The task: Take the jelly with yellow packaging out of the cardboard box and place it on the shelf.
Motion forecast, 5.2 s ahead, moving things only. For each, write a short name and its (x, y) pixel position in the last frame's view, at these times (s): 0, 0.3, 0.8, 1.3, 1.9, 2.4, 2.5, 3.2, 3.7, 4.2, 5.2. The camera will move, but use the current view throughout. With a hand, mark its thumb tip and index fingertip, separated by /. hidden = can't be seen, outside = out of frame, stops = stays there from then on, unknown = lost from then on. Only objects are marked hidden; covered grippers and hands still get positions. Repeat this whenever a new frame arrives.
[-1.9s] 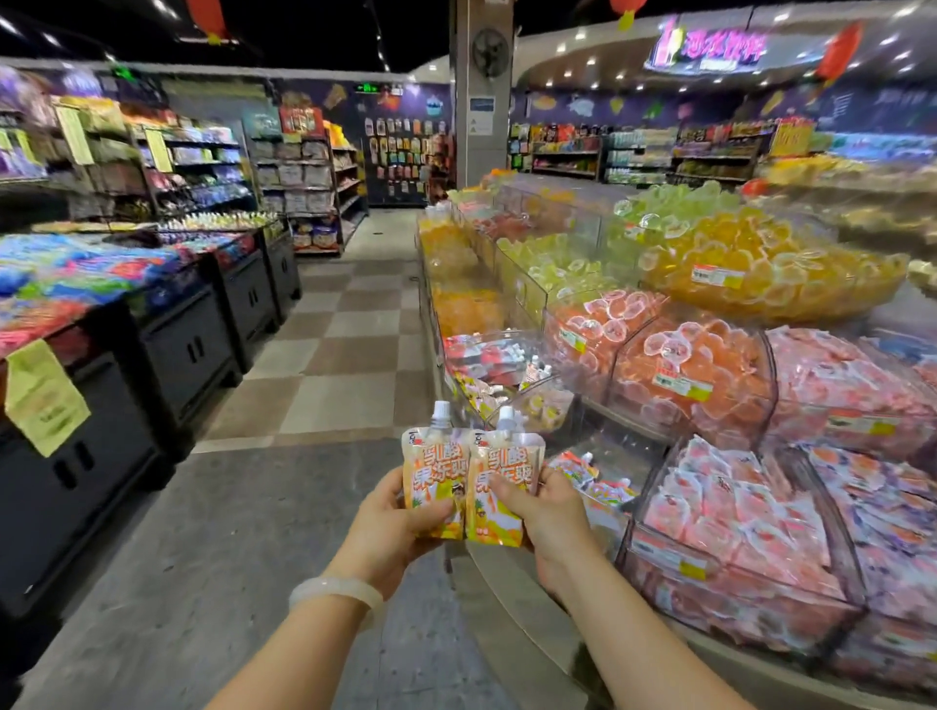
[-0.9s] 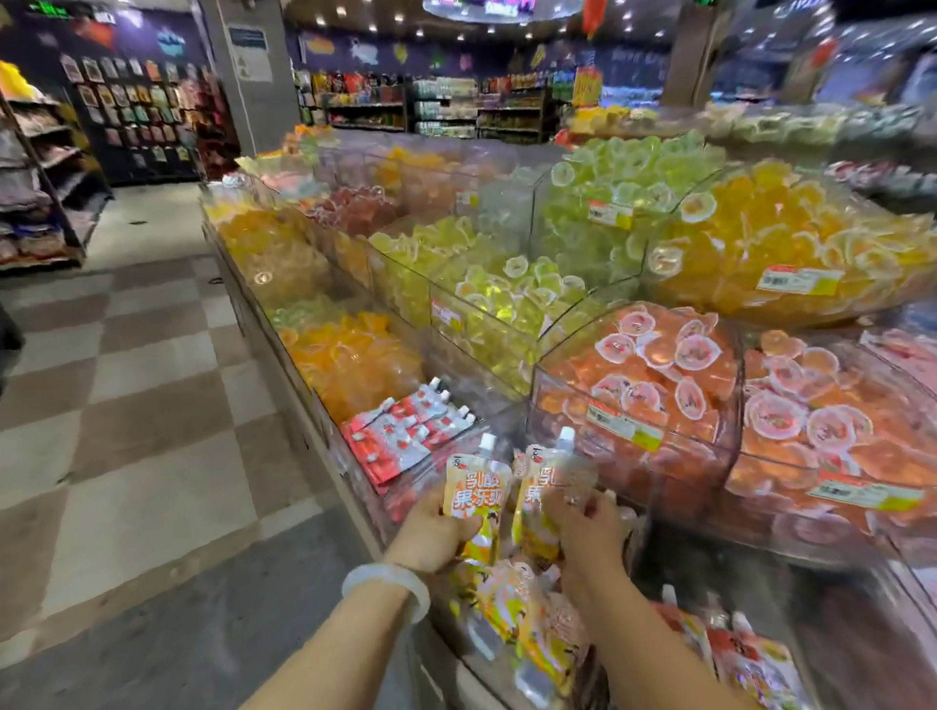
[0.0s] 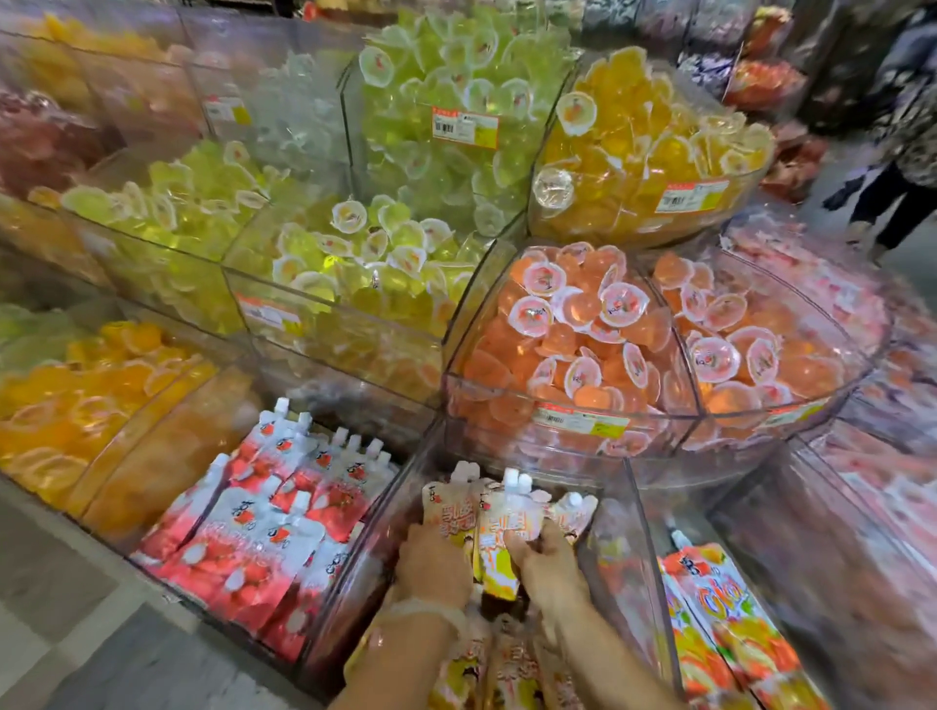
left hand: (438, 551)/(431, 544) (438, 535)/(420, 541) (414, 539)/(411, 508) (433, 551)/(447, 504) (429, 574)/(423, 485) (452, 566)/(437, 497) (455, 567)/(440, 507) (460, 578)/(432, 490) (778, 654)/(771, 516) outside outside
right hand: (508, 533)/(511, 537) (507, 526)/(522, 541) (512, 532)/(534, 549) (503, 561)/(523, 561) (510, 571)/(527, 554) (501, 603)/(507, 540) (499, 609)/(509, 540) (512, 620)/(538, 544) (793, 675)/(819, 578) outside outside

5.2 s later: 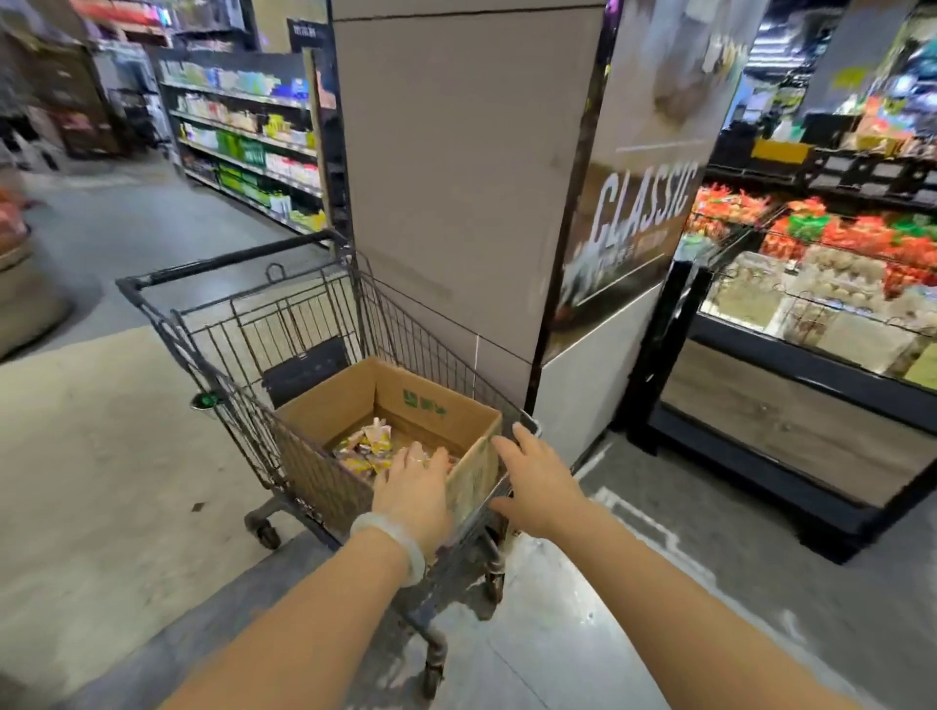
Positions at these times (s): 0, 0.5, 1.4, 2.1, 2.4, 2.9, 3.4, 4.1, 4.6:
yellow jelly pouch: hidden hidden (355, 429) (355, 429) (358, 438) (351, 432) (307, 361) outside hidden
yellow jelly pouch: hidden hidden (376, 418) (382, 444) (384, 444) (377, 428) (327, 351) outside hidden
left hand: (457, 506)/(442, 442) (428, 410)/(396, 381) (367, 438)/(337, 428) (345, 434)/(340, 442) (361, 445)/(346, 457) (363, 435)/(354, 443) (329, 373)/(305, 367) outside unknown
right hand: (486, 496)/(490, 428) (452, 402)/(438, 366) (385, 435)/(377, 414) (371, 451)/(383, 453) (375, 449)/(387, 450) (372, 433)/(376, 431) (324, 352)/(322, 346) outside unknown

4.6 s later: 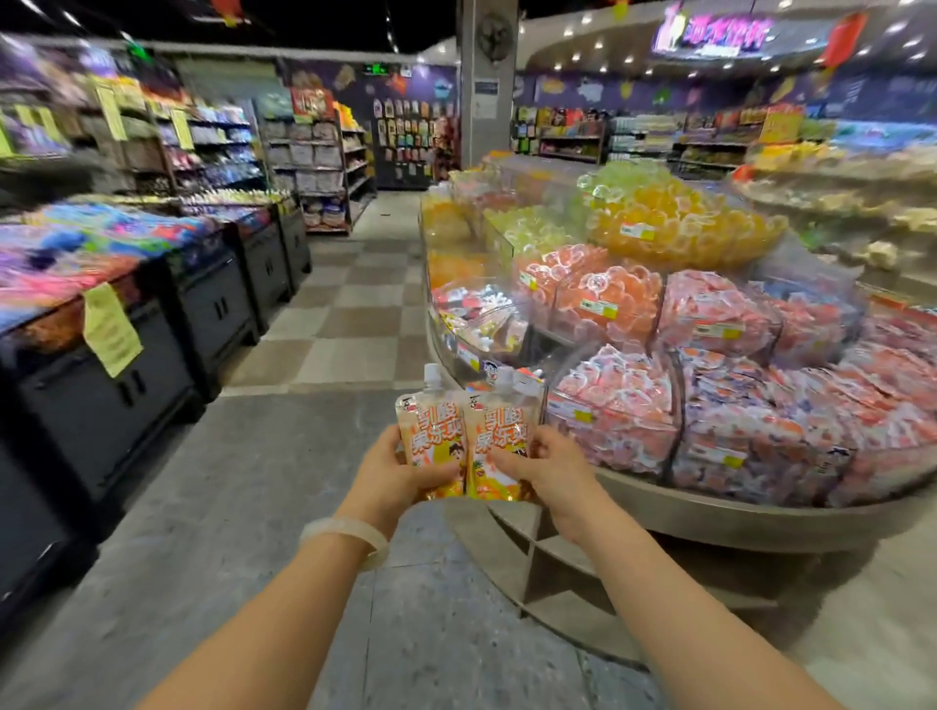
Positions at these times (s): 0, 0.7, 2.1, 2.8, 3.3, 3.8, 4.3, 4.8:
yellow jelly pouch: (433, 441) (363, 308) (470, 289) (468, 292) (468, 290) (470, 294) (467, 305) (463, 315)
yellow jelly pouch: (499, 445) (398, 314) (494, 315) (492, 309) (497, 314) (491, 302) (481, 284) (481, 284)
left hand: (460, 471)/(440, 429) (382, 325)/(372, 314) (470, 306)/(479, 304) (466, 311)/(477, 306) (469, 309)/(478, 302) (468, 312)/(479, 308) (470, 320)/(473, 317) (463, 328)/(464, 335)
right hand: (488, 457)/(493, 434) (395, 328)/(403, 318) (492, 330)/(504, 329) (484, 332)/(500, 331) (487, 340)/(500, 342) (491, 326)/(503, 325) (471, 323)/(478, 323) (468, 326)/(483, 330)

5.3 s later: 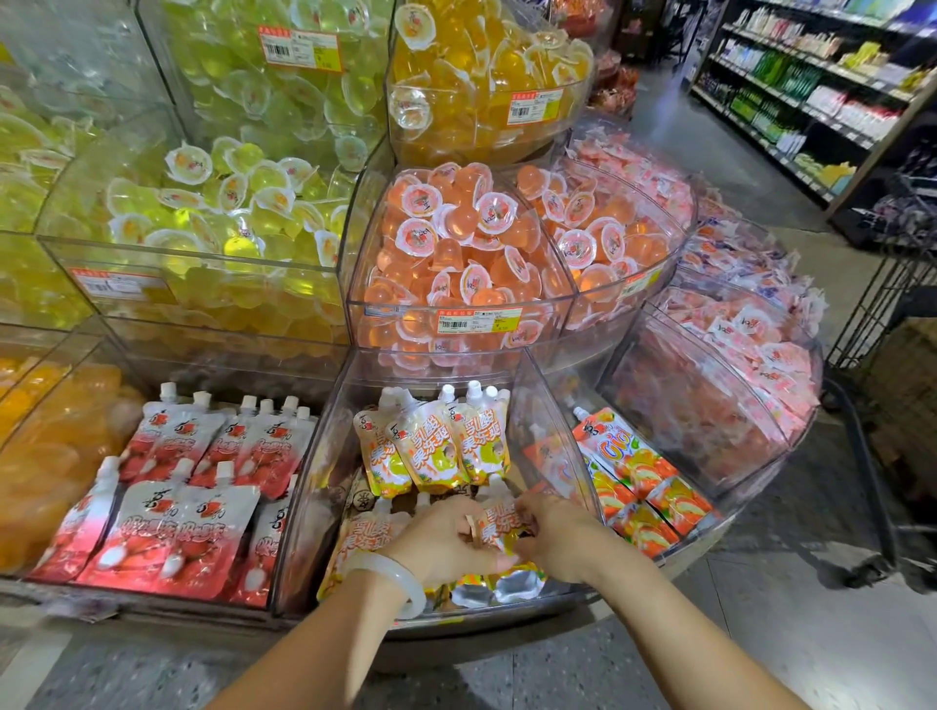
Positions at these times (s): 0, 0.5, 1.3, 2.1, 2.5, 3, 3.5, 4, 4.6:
yellow jelly pouch: (498, 524) (478, 493) (414, 513) (396, 536) (394, 540) (394, 548) (394, 548) hidden hidden
left hand: (513, 550)/(489, 505) (465, 518)/(468, 448) (411, 490)/(414, 484) (393, 560)/(373, 512) (385, 559)/(374, 531) (422, 496)/(415, 402) (660, 507)/(672, 401) outside outside
right hand: (511, 535)/(507, 501) (488, 465)/(506, 467) (432, 500)/(439, 525) (429, 540)/(431, 550) (407, 546)/(405, 503) (437, 495)/(441, 412) (666, 502)/(689, 405) outside outside

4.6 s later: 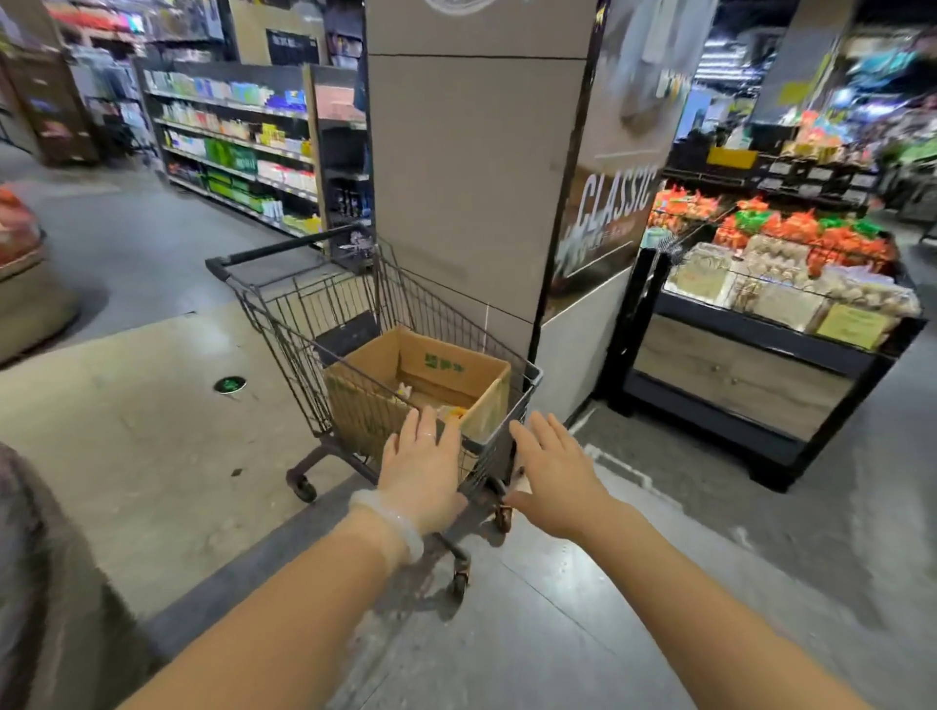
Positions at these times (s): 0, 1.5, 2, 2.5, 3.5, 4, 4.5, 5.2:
yellow jelly pouch: hidden (413, 410) (413, 410) (410, 407) (398, 316) (406, 346) outside hidden
yellow jelly pouch: hidden (402, 382) (402, 382) (403, 388) (415, 305) (408, 323) outside hidden
left hand: (469, 488)/(454, 403) (420, 368)/(392, 357) (412, 403)/(398, 404) (414, 413)/(401, 417) (414, 319)/(393, 320) (416, 346)/(383, 354) outside unknown
right hand: (500, 490)/(509, 413) (432, 359)/(420, 347) (404, 392)/(415, 396) (395, 395)/(401, 391) (413, 314)/(402, 310) (414, 326)/(385, 337) outside unknown

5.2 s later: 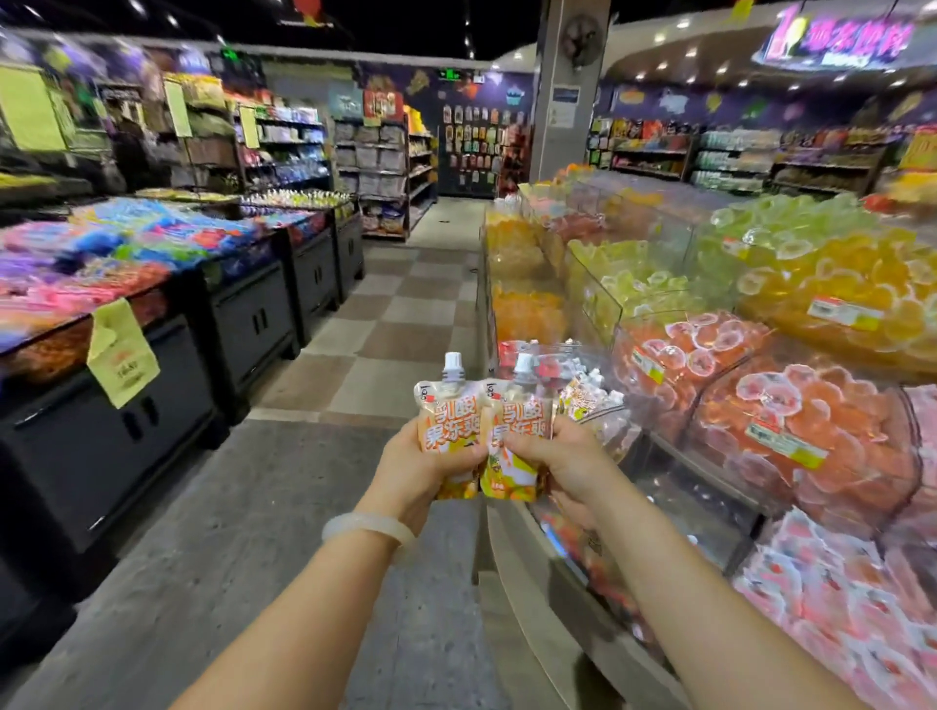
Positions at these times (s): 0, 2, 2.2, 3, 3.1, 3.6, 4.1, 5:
yellow jelly pouch: (451, 435) (581, 371) (574, 366) (549, 401) (552, 405) (564, 445) (557, 435) (551, 427)
yellow jelly pouch: (515, 439) (537, 390) (543, 405) hidden hidden hidden hidden (556, 408)
left hand: (492, 458)/(475, 421) (579, 368)/(591, 370) (574, 363)/(584, 365) (546, 386)/(564, 402) (558, 397)/(576, 400) (582, 439)/(600, 434) (561, 425)/(593, 416) (582, 392)/(593, 392)
right hand: (496, 443)/(496, 423) (536, 398)/(521, 403) (538, 401)/(558, 410) (577, 399)/(576, 396) (567, 405)/(570, 397) (554, 435)/(567, 444) (567, 417)/(587, 423) (606, 400)/(624, 403)

